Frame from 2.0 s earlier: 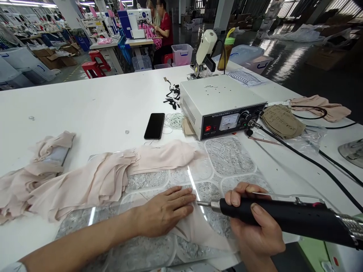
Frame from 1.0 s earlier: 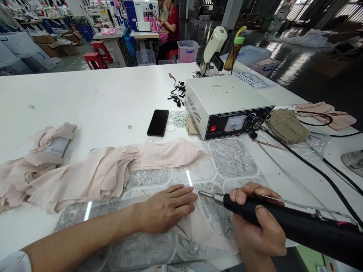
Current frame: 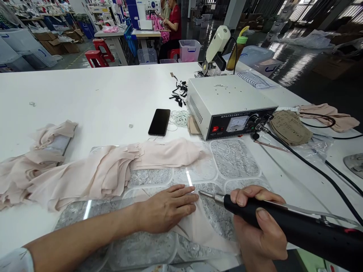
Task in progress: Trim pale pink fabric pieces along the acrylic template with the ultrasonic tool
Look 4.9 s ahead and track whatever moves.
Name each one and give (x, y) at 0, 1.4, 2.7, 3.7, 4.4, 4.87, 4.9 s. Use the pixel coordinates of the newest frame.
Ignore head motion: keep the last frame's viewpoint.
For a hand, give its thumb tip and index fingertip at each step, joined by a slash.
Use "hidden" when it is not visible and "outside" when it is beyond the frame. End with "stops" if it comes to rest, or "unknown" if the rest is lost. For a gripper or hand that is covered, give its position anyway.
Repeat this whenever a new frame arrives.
black handheld ultrasonic tool: (290, 226) (330, 252) (307, 235) (328, 252) outside (340, 270) (340, 269)
left hand: (185, 215)/(195, 210) (187, 213)/(208, 204) (183, 214)/(201, 207) (185, 215)/(201, 207) (194, 223)/(205, 212) stops
right hand: (258, 206)/(260, 201) (290, 232)/(282, 221) (262, 210)/(265, 201) (280, 224)/(280, 217) (304, 259)/(295, 253) (287, 238)/(288, 231) (286, 238)/(287, 231)

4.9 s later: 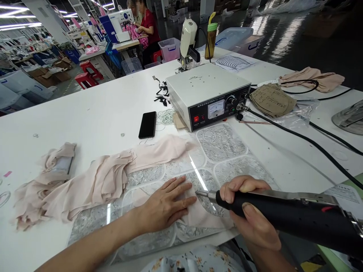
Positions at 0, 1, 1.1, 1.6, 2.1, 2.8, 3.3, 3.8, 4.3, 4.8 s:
black handheld ultrasonic tool: (282, 214) (300, 218) (302, 219) (284, 209) (278, 206) (291, 212) (275, 203) (279, 203) (313, 235) (279, 209)
sheer pale pink fabric piece: (187, 207) (185, 201) (186, 201) (185, 201) (185, 202) (179, 197) (177, 195) (178, 194) (174, 193) (173, 194)
left hand: (186, 211)/(196, 200) (185, 209)/(194, 197) (185, 211)/(194, 199) (186, 212)/(195, 200) (184, 209)/(195, 200) (185, 217)/(193, 204) (185, 217)/(192, 204) (183, 218)/(191, 204) (175, 219)/(186, 208) (184, 225)/(192, 211)
right hand: (244, 199)/(246, 194) (264, 206)/(261, 200) (262, 206)/(260, 199) (248, 198)/(247, 192) (244, 196)/(244, 192) (257, 203)/(254, 195) (243, 194)/(243, 187) (248, 196)/(248, 188) (279, 222)/(275, 212) (248, 201)/(246, 192)

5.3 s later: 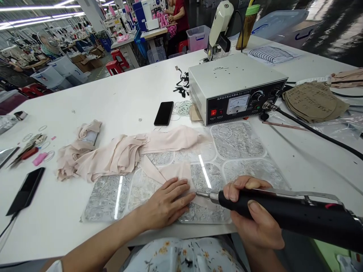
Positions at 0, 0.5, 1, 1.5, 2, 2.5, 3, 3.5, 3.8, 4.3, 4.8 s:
black handheld ultrasonic tool: (285, 212) (289, 219) (304, 235) (306, 239) (304, 240) (310, 246) (303, 238) (284, 228) (284, 227) (283, 228) (280, 228)
left hand: (188, 208)/(196, 195) (188, 207)/(196, 193) (189, 209)/(196, 196) (192, 213)/(201, 199) (193, 214)/(201, 199) (193, 213)/(203, 200) (192, 214)/(204, 202) stops
right hand: (252, 199)/(251, 190) (254, 204)/(254, 195) (277, 220)/(276, 211) (279, 225)/(281, 217) (282, 226)/(279, 219) (284, 233)/(281, 222) (276, 224)/(278, 213) (253, 213)/(256, 204) (260, 216)/(262, 207) (258, 215)/(259, 207) (253, 218)/(254, 215)

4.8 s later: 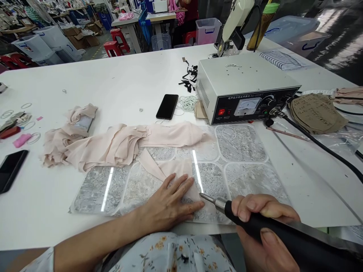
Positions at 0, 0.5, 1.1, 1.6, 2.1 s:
black handheld ultrasonic tool: (295, 239) (288, 233) (286, 233) (286, 236) (283, 229)
right hand: (264, 226)/(266, 222) (259, 221)/(262, 216) (254, 218)/(259, 218) (252, 219)/(257, 219) (246, 210)/(250, 210)

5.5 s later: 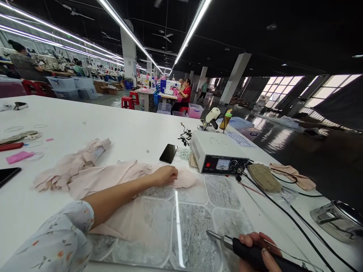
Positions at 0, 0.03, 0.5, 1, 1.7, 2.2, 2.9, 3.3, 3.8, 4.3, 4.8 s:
black handheld ultrasonic tool: (278, 264) (276, 264) (276, 268) outside outside outside (278, 233) (275, 230) (276, 230) (272, 229) (270, 225)
sheer pale pink fabric piece: (136, 212) (136, 211) (135, 207) (136, 210) (161, 215) (172, 220) (178, 225) stops
left hand: (179, 182)/(180, 177) (179, 182)/(180, 177) (184, 182)/(185, 177) (188, 193)/(187, 194) (192, 230)/(188, 231) (193, 231)/(202, 224) (200, 227)/(208, 217) (200, 228)/(207, 220) (201, 227)/(208, 221) unknown
right hand: (263, 247)/(260, 237) (263, 247)/(260, 237) (257, 247)/(254, 236) (254, 249)/(252, 236) outside/(284, 265) (277, 250)/(275, 236) (266, 226)/(267, 218) (265, 225)/(265, 215) (264, 225)/(264, 217) (259, 222)/(260, 221) (258, 219)/(258, 218)

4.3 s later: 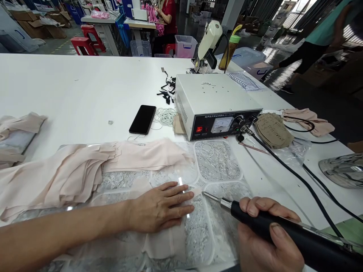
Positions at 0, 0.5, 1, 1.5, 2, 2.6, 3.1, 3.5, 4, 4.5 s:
black handheld ultrasonic tool: (295, 239) (292, 235) (291, 233) (294, 236) (291, 234) (292, 237) (279, 236) (277, 235) (288, 246) (295, 247)
right hand: (271, 223)/(272, 219) (269, 220)/(270, 216) (266, 217)/(270, 214) (268, 220)/(269, 216) (260, 214)/(266, 211) (264, 218)/(266, 214) (250, 217)/(253, 213) (246, 215)/(250, 213) (261, 227)/(261, 224) (263, 227)/(263, 222)

